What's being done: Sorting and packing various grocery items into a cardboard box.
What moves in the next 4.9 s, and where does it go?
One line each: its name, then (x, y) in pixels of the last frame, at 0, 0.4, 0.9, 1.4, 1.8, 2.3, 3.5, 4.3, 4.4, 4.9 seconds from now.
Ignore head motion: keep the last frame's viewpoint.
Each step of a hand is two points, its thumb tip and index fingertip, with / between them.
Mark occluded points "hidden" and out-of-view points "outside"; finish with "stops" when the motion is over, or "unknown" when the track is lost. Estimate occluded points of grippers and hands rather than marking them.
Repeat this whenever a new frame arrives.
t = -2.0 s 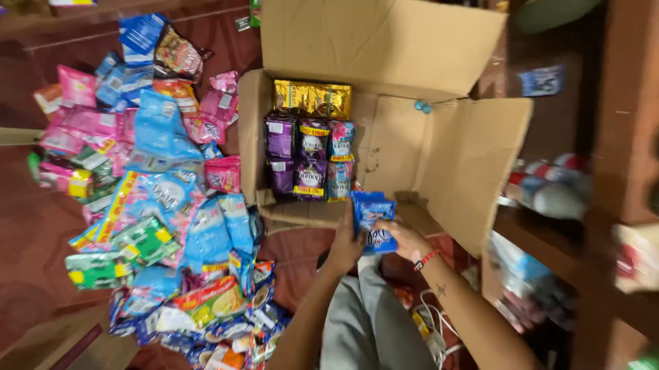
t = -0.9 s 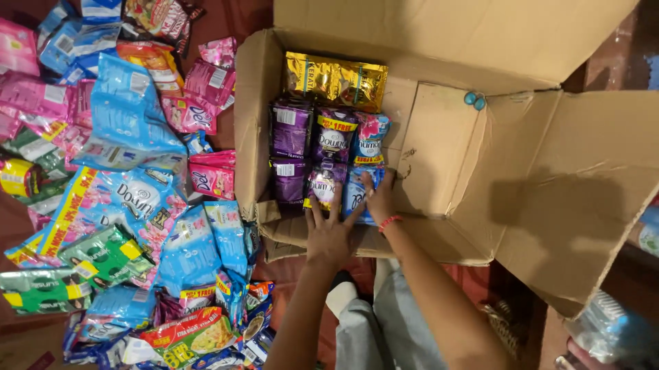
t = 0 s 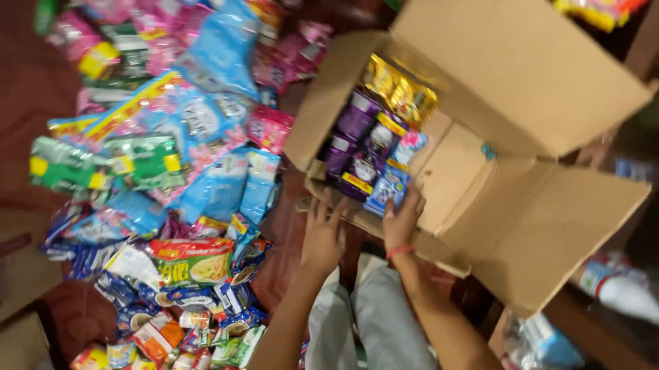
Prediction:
light blue Downy sachet strip: (233, 190) (233, 190) (233, 190) (223, 199) (202, 221) (190, 259) outside hidden hidden hidden
left hand: (340, 229)/(343, 199) (251, 260)/(249, 240) (214, 258)/(210, 242) (229, 261)/(229, 248) (216, 272)/(217, 258) (167, 306)/(186, 286) outside unknown
right hand: (392, 199)/(410, 182) (292, 223)/(286, 211) (269, 182)/(277, 159) (246, 191)/(248, 171) (225, 243)/(237, 240) outside outside unknown

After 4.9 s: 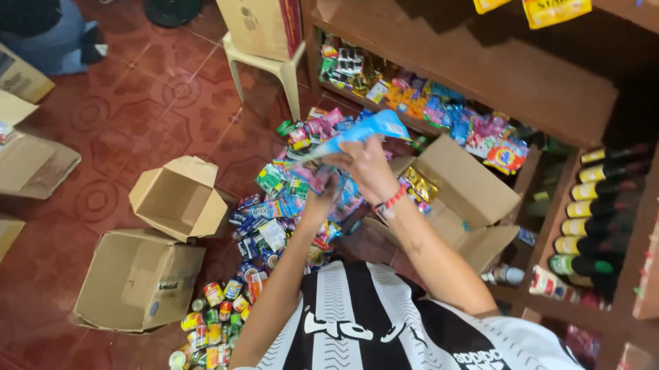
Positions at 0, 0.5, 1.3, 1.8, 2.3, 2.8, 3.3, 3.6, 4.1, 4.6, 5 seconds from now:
light blue Downy sachet strip: (352, 144) (313, 198) (309, 204) (351, 203) (354, 199) (340, 184) (363, 191) (366, 191) (352, 189) (364, 185) (370, 180)
left hand: (333, 189)/(330, 189) (295, 186)/(299, 176) (255, 183)/(247, 179) (346, 187)/(339, 177) (359, 174)/(349, 168) (327, 161)/(336, 136) (343, 177)/(352, 149) (350, 178)/(366, 154) (323, 146)/(324, 138) (328, 171)/(337, 146) (356, 189)/(381, 168)
right hand: (346, 144)/(352, 134) (362, 155)/(348, 154) (360, 158)/(363, 159) (376, 162)/(378, 163) (382, 196)/(377, 192) (374, 196)/(369, 195) (376, 187)/(378, 184) (376, 193)/(389, 194) (388, 197)/(394, 193) (407, 170)/(409, 179) (385, 167)/(386, 179)

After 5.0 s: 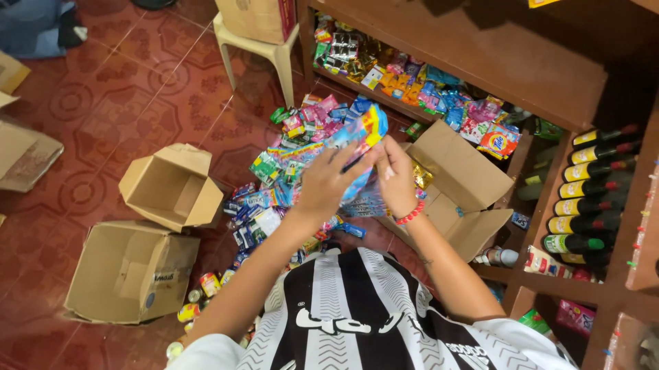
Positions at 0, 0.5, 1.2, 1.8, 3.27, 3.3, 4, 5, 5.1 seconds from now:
light blue Downy sachet strip: (358, 159) (360, 180) (350, 188) (347, 202) (334, 201) (335, 201) (327, 191) (337, 192) (344, 198)
left hand: (345, 168)/(369, 146) (353, 193)/(366, 167) (348, 163)/(341, 158) (364, 188)/(344, 178) (368, 183)/(352, 173) (368, 182)/(352, 173) (348, 174)/(336, 170) (305, 136)/(322, 134) (320, 138)/(335, 135)
right hand: (373, 146)/(374, 158) (379, 149)/(371, 155) (388, 146)/(387, 152) (380, 148)/(381, 157) (372, 144)/(378, 155) (372, 144)/(378, 154) (365, 184)/(360, 183) (361, 148)/(358, 148) (361, 147)/(356, 146)

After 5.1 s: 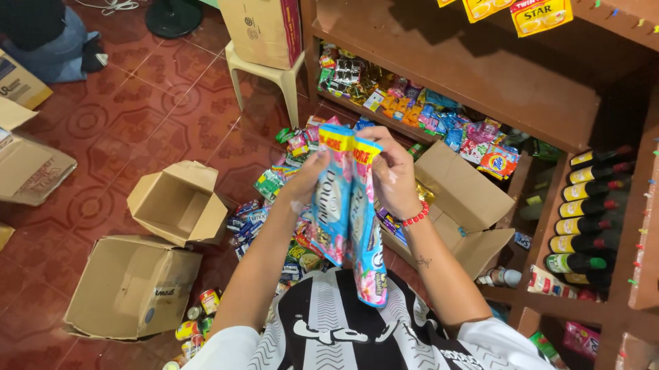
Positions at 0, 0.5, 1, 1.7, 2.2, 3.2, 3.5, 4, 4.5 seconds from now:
light blue Downy sachet strip: (350, 206) (359, 208) (362, 207) (346, 186) (364, 194) (378, 187) (367, 192) (354, 197) (345, 191)
left hand: (329, 150)/(342, 148) (306, 154)/(330, 141) (339, 145)/(358, 143) (285, 145)/(294, 150) (283, 170)/(269, 156) (335, 199)/(342, 201) (313, 168)/(321, 165) (306, 187)/(315, 182) (317, 166)/(315, 163)
right hand: (368, 154)/(363, 153) (380, 148)/(373, 134) (388, 144)/(383, 146) (393, 141)/(389, 146) (386, 134)/(386, 137) (422, 143)/(420, 147) (437, 171)/(433, 173) (418, 173)/(392, 173) (405, 171)/(405, 171)

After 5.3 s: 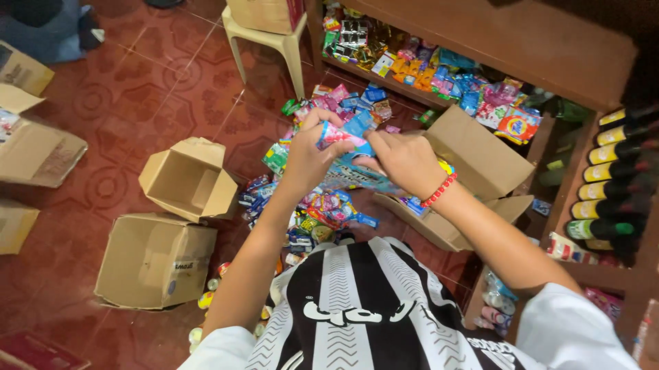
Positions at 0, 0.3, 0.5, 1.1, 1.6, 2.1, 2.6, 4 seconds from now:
light blue Downy sachet strip: (355, 164) (340, 170) (345, 175) (398, 177) (395, 177) (371, 183) (351, 186) (364, 195)
left hand: (351, 147)/(341, 134) (312, 137)/(307, 127) (288, 174)/(279, 157) (336, 195)/(335, 187) (323, 192)/(326, 185) (309, 151)/(316, 143) (288, 134)/(304, 128) (354, 149)/(357, 152)
right hand: (357, 163)/(372, 135) (348, 152)/(366, 143) (349, 146)/(372, 141) (394, 140)/(421, 138) (443, 123)/(467, 124) (421, 145)/(428, 143) (385, 165)/(390, 163) (383, 167)/(372, 156)

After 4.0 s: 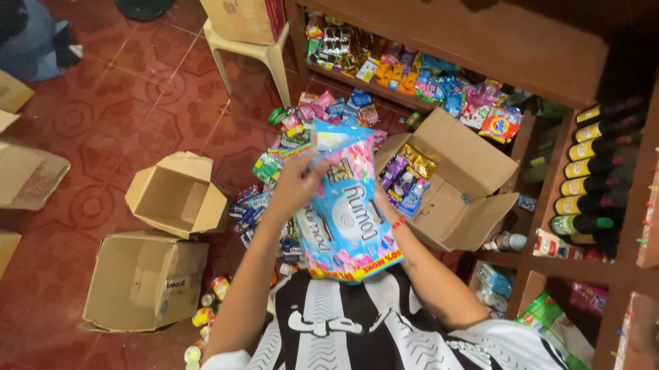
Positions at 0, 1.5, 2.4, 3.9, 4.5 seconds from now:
light blue Downy sachet strip: (345, 211) (329, 182) (338, 188) (347, 197) (331, 197)
left hand: (329, 167)/(332, 170) (296, 152)/(303, 146) (331, 188)/(326, 183) (328, 189)/(322, 179) (299, 186)/(291, 181)
right hand: (364, 181)/(353, 171) (368, 196)/(367, 181) (354, 164)/(365, 135) (409, 169)/(395, 168) (387, 164)/(381, 153)

